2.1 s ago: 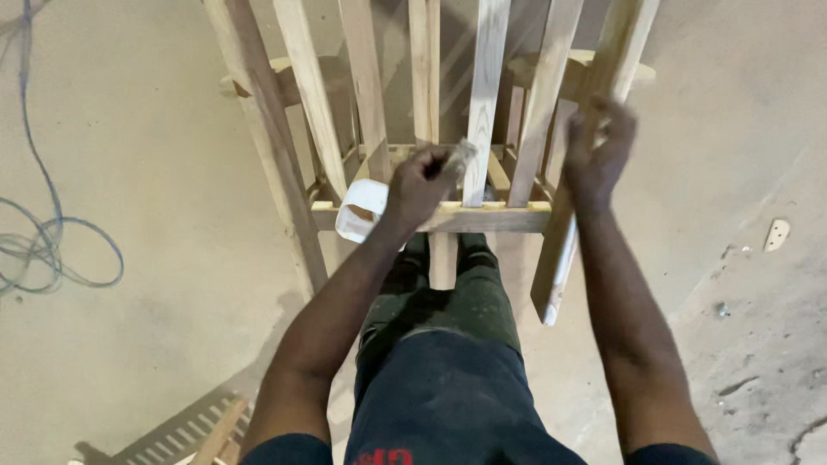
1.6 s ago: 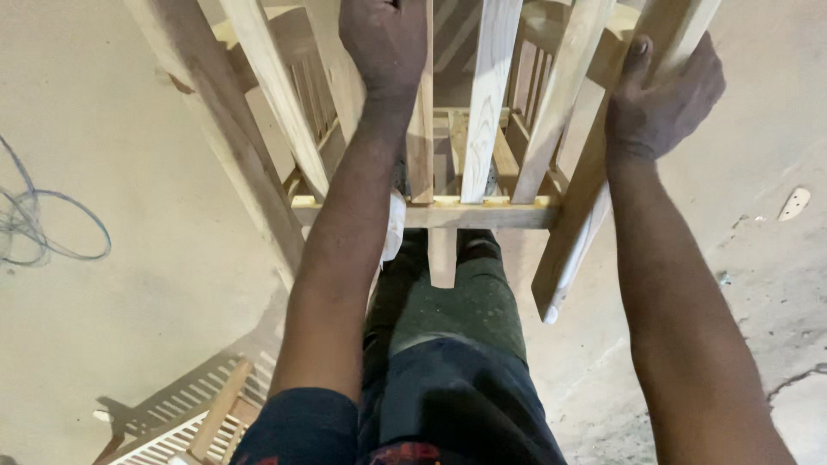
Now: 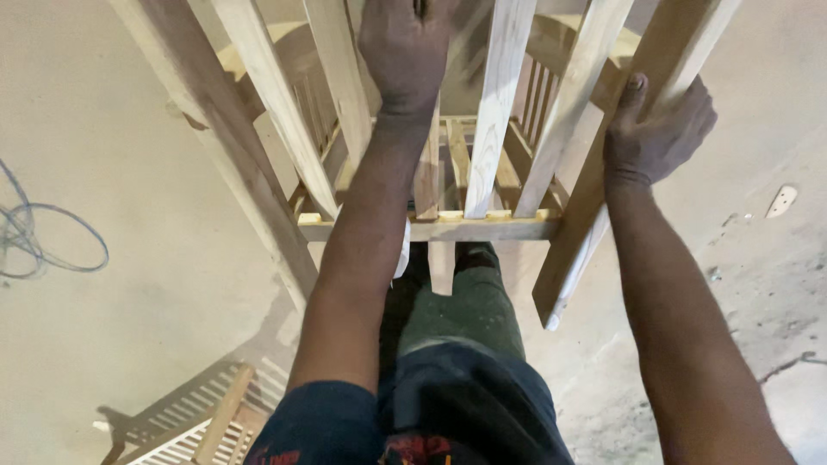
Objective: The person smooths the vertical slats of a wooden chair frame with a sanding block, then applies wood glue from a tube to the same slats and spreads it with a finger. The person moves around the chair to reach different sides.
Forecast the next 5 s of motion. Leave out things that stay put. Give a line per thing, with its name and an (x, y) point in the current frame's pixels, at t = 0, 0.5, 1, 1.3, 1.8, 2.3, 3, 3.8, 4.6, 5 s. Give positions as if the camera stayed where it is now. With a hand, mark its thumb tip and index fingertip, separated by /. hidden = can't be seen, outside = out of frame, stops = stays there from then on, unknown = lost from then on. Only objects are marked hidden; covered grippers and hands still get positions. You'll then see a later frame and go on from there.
folded sandpaper disc: hidden (422, 11) (423, 81) (423, 115) (433, 144) (416, 147) (414, 127) (424, 183) hidden hidden
white cut plastic container: (403, 251) (403, 251) (403, 251) (403, 251) (403, 251) (403, 251) (403, 251) (403, 251) (361, 267) (441, 250)
right hand: (640, 65)/(697, 63) (641, 59)/(702, 60) (636, 55)/(698, 54) (632, 56)/(690, 58) (630, 62)/(691, 61) (612, 61)/(671, 56) (615, 73)/(680, 66) (616, 87)/(672, 81) (620, 85)/(698, 76) (622, 90)/(674, 85)

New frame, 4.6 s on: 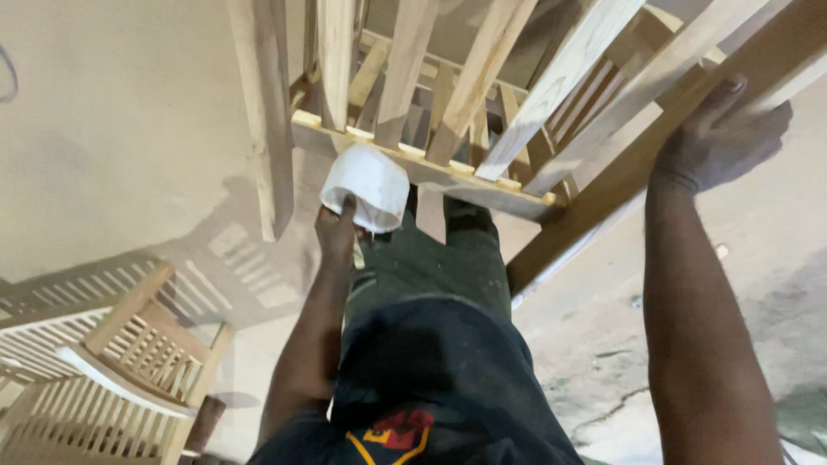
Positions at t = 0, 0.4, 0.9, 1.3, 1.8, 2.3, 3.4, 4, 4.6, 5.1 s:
folded sandpaper disc: hidden hidden (513, 191) (570, 177) (568, 178) (474, 190) (549, 264) (538, 260) (531, 287) (499, 263)
white cut plastic container: (366, 189) (471, 200) (571, 202) (634, 195) stops
left hand: (350, 197)/(346, 196) (445, 197)/(429, 185) (534, 199)/(518, 181) (589, 191)/(572, 164) (603, 203)/(576, 157) (495, 201)/(490, 173) (537, 240)/(555, 223) (515, 305)/(528, 205) (513, 297)/(528, 234) (501, 280)/(505, 248)
right hand: (739, 73)/(808, 95) (743, 78)/(782, 96) (743, 84)/(792, 96) (769, 94)/(773, 82) (790, 94)/(791, 79) outside/(816, 69) (581, 267)/(580, 209) (577, 264)/(615, 208) (534, 340)/(572, 278) (527, 292)/(535, 273)

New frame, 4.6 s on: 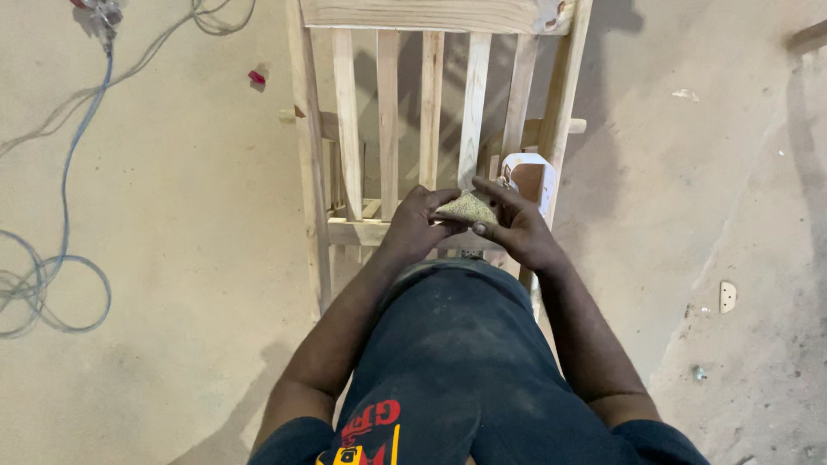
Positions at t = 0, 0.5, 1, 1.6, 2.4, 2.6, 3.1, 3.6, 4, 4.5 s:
folded sandpaper disc: (467, 209) (442, 201) (464, 214) (439, 200) (420, 78) (426, 79) (424, 83) (421, 70) (431, 73) (430, 72)
left hand: (464, 229)/(458, 193) (448, 211)/(443, 195) (468, 241)/(459, 191) (451, 202)/(453, 193) (429, 71)/(423, 73) (435, 71)/(427, 72) (432, 77)/(428, 73) (433, 66)/(425, 71) (437, 76)/(428, 76) (435, 77)/(427, 72)
right hand: (476, 226)/(476, 182) (464, 211)/(465, 201) (479, 190)/(466, 192) (465, 202)/(465, 203) (543, 64)/(582, 59) (547, 73)/(586, 76) (554, 91)/(594, 87) (552, 92)/(591, 85) (552, 90)/(593, 89) (548, 84)/(587, 80)

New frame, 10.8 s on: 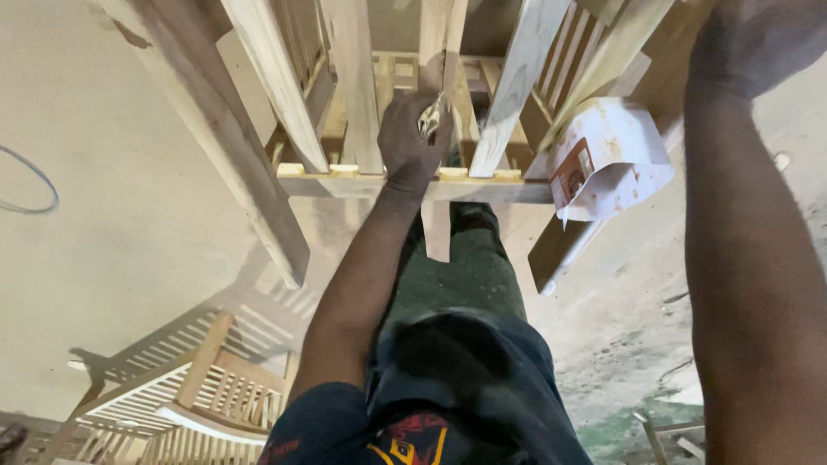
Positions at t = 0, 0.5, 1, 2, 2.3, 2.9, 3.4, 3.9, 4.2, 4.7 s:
folded sandpaper disc: (430, 118) outside outside (467, 12) outside outside (426, 137) (364, 186) (298, 212) (174, 166)
left hand: (444, 114)/(432, 102) outside unknown

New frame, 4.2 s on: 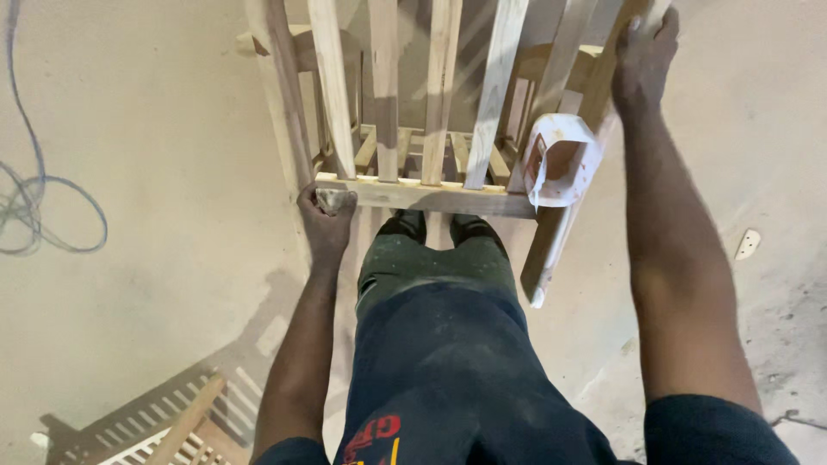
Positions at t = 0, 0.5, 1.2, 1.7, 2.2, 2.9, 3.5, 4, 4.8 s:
folded sandpaper disc: (332, 200) (267, 131) (397, 154) (403, 161) (407, 163) stops
small white glue bottle: hidden hidden hidden hidden (543, 166) (503, 180) (419, 136) outside outside
left hand: (353, 188)/(309, 176) (279, 121)/(262, 119) (413, 194)/(417, 165) (421, 200)/(411, 165) (424, 188)/(417, 161) (479, 185)/(484, 145) (417, 136)/(424, 124) outside outside
right hand: (631, 4)/outside (587, 225)/(589, 219) (546, 211)/(567, 195) (531, 194)/(540, 175) (542, 192)/(543, 182) (541, 217)/(549, 204) (613, 198)/(630, 187) (679, 121)/(620, 140) (665, 122)/(607, 148)

